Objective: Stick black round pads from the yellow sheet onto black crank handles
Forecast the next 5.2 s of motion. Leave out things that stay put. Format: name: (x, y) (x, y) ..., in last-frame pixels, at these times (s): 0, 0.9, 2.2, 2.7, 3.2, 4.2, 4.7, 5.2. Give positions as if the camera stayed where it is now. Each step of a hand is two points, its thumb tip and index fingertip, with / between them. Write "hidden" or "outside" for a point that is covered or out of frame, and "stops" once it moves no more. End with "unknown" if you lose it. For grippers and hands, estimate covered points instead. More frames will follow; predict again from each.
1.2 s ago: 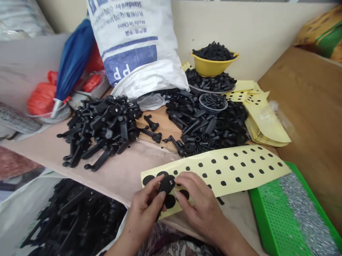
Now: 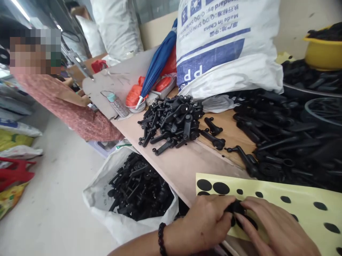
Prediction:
yellow sheet of black pads: (289, 213) (289, 213) (289, 214) (322, 223) (338, 224) (328, 214) (330, 214) outside
black crank handle: (231, 211) (234, 212) (121, 175) (138, 182) hidden hidden hidden hidden
black crank handle: (212, 139) (212, 139) (212, 139) (212, 139) (212, 139) (212, 139) (212, 139) (226, 139)
black round pad: (245, 217) (245, 217) (245, 217) (245, 217) (245, 217) (241, 210) (243, 220) (256, 210)
left hand: (230, 215)/(244, 216) (232, 217)/(245, 207) (125, 170)/(127, 167) (138, 186)/(137, 185) unknown

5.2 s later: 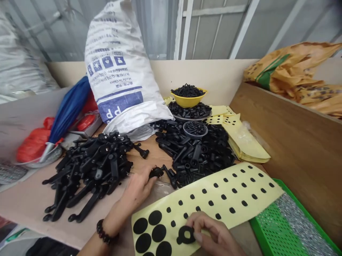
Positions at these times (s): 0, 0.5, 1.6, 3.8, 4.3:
yellow sheet of black pads: (214, 202) (214, 202) (214, 202) (212, 211) (212, 210)
black crank handle: (154, 173) (173, 220) (173, 229) hidden hidden
black round pad: (186, 235) (186, 222) (183, 225) hidden hidden
left hand: (154, 178)/(158, 172) (177, 226)/(182, 212) (176, 221)/(182, 219) outside/(99, 255) (154, 243)/(159, 234)
right hand: (194, 231)/(200, 241) (194, 223)/(201, 230) (188, 225)/(196, 233) (175, 227)/(169, 234) (168, 223)/(164, 226)

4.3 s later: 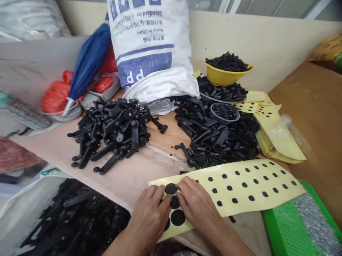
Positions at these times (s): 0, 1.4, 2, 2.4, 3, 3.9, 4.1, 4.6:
black crank handle: (159, 125) (159, 125) (159, 125) (159, 125) (168, 138) (177, 182) (177, 183) (174, 190)
black round pad: (171, 188) (171, 188) (169, 190) hidden hidden (192, 180) (190, 181) (189, 184)
left hand: (165, 201)/(170, 196) (168, 203)/(172, 191) (167, 204)/(172, 192) (149, 173)/(161, 166) (175, 140)/(174, 133) (185, 192)/(194, 174) (181, 188)/(189, 174) (180, 178)/(189, 189)

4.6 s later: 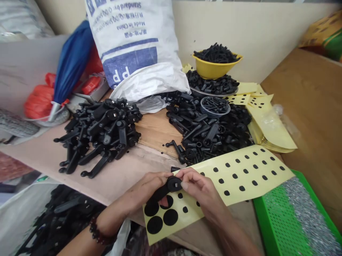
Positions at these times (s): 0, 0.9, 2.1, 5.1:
black crank handle: (163, 191) (166, 186) (123, 251) hidden
black round pad: (175, 184) (174, 185) (137, 247) hidden
left hand: (168, 179)/(177, 189) (175, 184)/(177, 182) (128, 244)/(140, 230) (150, 216)/(153, 209)
right hand: (181, 183)/(186, 189) (179, 185)/(184, 191) (160, 229)/(152, 224) unknown

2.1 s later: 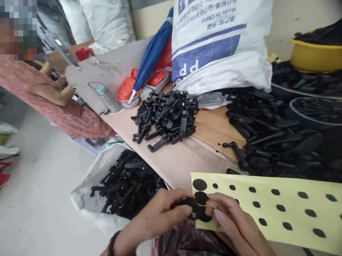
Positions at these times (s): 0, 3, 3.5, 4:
black crank handle: (184, 124) (184, 124) (185, 124) (203, 150)
left hand: (189, 204)/(196, 200) (203, 194)/(204, 190) (184, 140)/(192, 133) (198, 151)/(197, 147)

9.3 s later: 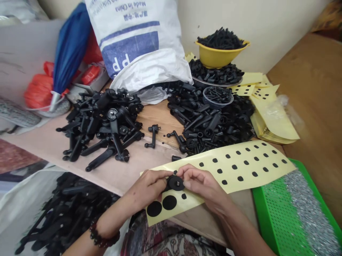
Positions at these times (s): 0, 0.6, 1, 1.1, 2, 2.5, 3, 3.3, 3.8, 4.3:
yellow sheet of black pads: (221, 173) (221, 173) (221, 173) (221, 173) (221, 173) (217, 178) (220, 162) (219, 162) (217, 162) (215, 164)
black crank handle: (169, 183) (168, 184) (168, 184) (168, 185) (161, 190) hidden hidden hidden hidden hidden
black round pad: (176, 183) (175, 183) (174, 183) (174, 184) (166, 190) hidden hidden hidden hidden hidden
black round pad: (169, 203) (169, 203) (169, 203) (169, 203) (169, 203) (169, 203) (169, 203) (169, 203) (170, 187) (170, 190)
left hand: (168, 181)/(177, 183) (168, 179)/(175, 187) (170, 182)/(176, 182) (169, 183)/(175, 182) (166, 189)/(170, 183) (79, 194)/(81, 181) (164, 202)/(170, 192) (168, 201)/(172, 188) (168, 203)/(172, 187) (143, 191)/(150, 186)
right hand: (183, 182)/(188, 187) (182, 184)/(187, 187) (179, 184)/(185, 187) (179, 183)/(185, 187) (171, 194)/(166, 194) (175, 208)/(166, 196) (180, 188)/(173, 186) (180, 187)/(174, 187) (178, 185)/(177, 192) (175, 194)/(177, 200)

